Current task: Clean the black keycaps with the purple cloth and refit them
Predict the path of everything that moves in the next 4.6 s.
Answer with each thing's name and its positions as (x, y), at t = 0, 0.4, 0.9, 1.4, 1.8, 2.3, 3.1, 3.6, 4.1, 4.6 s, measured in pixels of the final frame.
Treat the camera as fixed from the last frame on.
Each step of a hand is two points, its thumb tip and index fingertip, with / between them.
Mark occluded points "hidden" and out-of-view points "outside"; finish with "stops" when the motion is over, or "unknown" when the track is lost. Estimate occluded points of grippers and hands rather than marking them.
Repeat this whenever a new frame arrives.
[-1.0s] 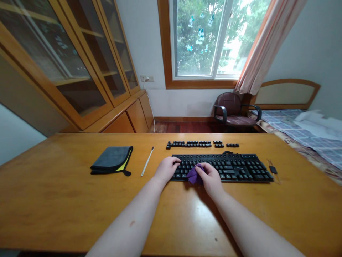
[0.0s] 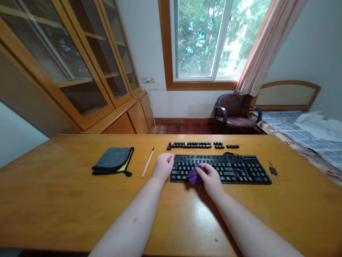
purple cloth: (194, 176) (194, 177) (193, 176) (190, 171) (190, 174) (190, 178) (194, 173) (190, 175) (190, 178) (192, 178)
black keycap: (169, 148) (169, 148) (168, 150) (187, 163) (190, 167) stops
left hand: (173, 157)/(176, 157) (165, 150)/(166, 146) (168, 152)/(169, 150) (185, 167)/(186, 162) (189, 170)/(189, 164) (190, 172)/(189, 163) (189, 170)/(190, 162) (190, 171)/(187, 162) (191, 171)/(188, 165) (190, 170)/(189, 165)
right hand: (197, 168)/(196, 169) (196, 168)/(196, 170) (196, 168)/(196, 170) (198, 168)/(194, 161) (194, 171)/(193, 163) (194, 174)/(191, 169) (197, 167)/(195, 164) (194, 171)/(191, 165) (193, 175)/(191, 169) (195, 171)/(193, 170)

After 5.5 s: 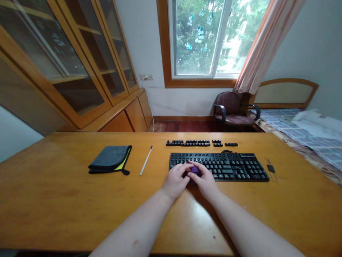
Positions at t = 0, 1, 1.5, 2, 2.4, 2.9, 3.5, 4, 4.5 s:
black keycap: hidden (189, 165) (189, 165) (188, 164) (185, 165) (181, 162) (173, 159) stops
left hand: (187, 175)/(193, 166) (188, 168)/(187, 163) (187, 167)/(188, 165) (188, 168)/(187, 161) (186, 168)/(185, 158) (180, 164)/(185, 158) (171, 159)/(175, 157) (171, 162)/(176, 159) (171, 162)/(176, 160)
right hand: (190, 173)/(190, 162) (203, 161)/(197, 159) (198, 165)/(194, 162) (199, 166)/(194, 164) (203, 162)/(198, 160) stops

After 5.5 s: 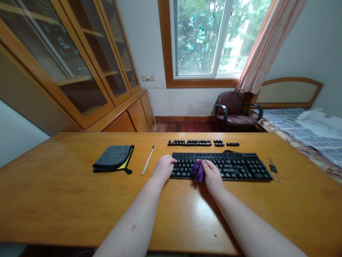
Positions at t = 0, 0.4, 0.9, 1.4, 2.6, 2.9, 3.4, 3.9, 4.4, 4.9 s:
black keycap: (169, 144) (169, 144) (169, 144) (169, 144) (192, 167) stops
left hand: (172, 163)/(177, 163) (172, 163)/(177, 163) (172, 162)/(176, 161) (168, 146)/(168, 141) (191, 170)/(189, 165) (190, 169)/(189, 165) (192, 172)/(190, 167) (190, 168)/(190, 163) stops
right hand: (203, 161)/(198, 160) (203, 161)/(197, 161) (203, 162)/(197, 161) (202, 161)/(197, 161) (195, 166)/(193, 160) (193, 169)/(191, 161) (195, 168)/(193, 168) (197, 166)/(195, 165) (196, 166)/(194, 162) (194, 170)/(192, 167)

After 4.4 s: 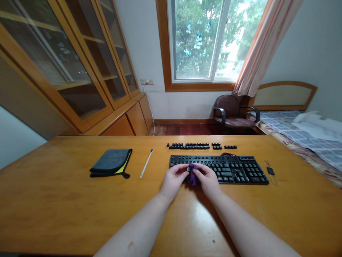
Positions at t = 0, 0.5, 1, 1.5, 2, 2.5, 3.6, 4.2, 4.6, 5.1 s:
black keycap: (189, 170) (190, 171) (191, 173) (189, 170) (185, 175) (189, 173) (167, 151) (172, 159) (173, 160) hidden
left hand: (188, 172)/(188, 166) (189, 173)/(187, 167) (192, 177)/(188, 168) (189, 173)/(186, 165) (188, 176)/(191, 170) (190, 177)/(190, 169) (167, 153)/(167, 149) (171, 160)/(174, 157) stops
right hand: (194, 170)/(192, 165) (192, 174)/(189, 171) (195, 171)/(192, 173) (201, 165)/(196, 161) (190, 175)/(191, 168) (193, 171)/(193, 171) (194, 169)/(195, 167) stops

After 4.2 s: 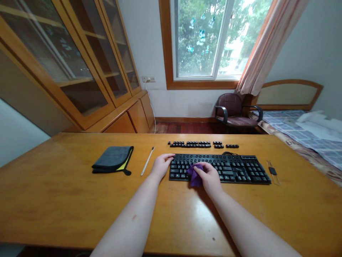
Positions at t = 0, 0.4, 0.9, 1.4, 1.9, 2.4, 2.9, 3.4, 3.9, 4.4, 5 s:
left hand: (172, 158)/(175, 155) (172, 159)/(175, 157) (171, 160)/(176, 157) (172, 161)/(177, 159) (172, 160)/(176, 160) (171, 160)/(175, 159) (173, 162)/(176, 160) (171, 165)/(176, 161) (167, 156)/(168, 152) (170, 146)/(171, 142) (167, 149)/(167, 149)

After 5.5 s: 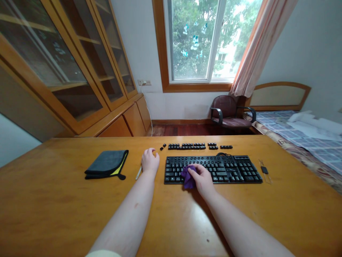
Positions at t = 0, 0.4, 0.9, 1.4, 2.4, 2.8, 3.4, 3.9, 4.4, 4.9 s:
black keycap: (161, 148) (161, 152) (181, 169) (185, 169) (187, 172) (186, 168) (185, 168) (186, 171) (187, 170) (184, 169)
left hand: (157, 154)/(156, 150) (161, 154)/(163, 150) (180, 165)/(178, 162) (185, 169)/(184, 166) (190, 177)/(185, 170) (186, 171)/(187, 166) (186, 171)/(184, 166) (186, 173)/(185, 170) (186, 173)/(186, 168) (186, 172)/(182, 167)
right hand: (189, 169)/(189, 167) (189, 169)/(188, 168) (193, 167)/(191, 159) (192, 168)/(191, 164) (190, 170)/(189, 170) (189, 170)/(189, 167) (188, 172)/(186, 166) (189, 173)/(187, 171) (191, 168)/(190, 167) (196, 166)/(191, 163)

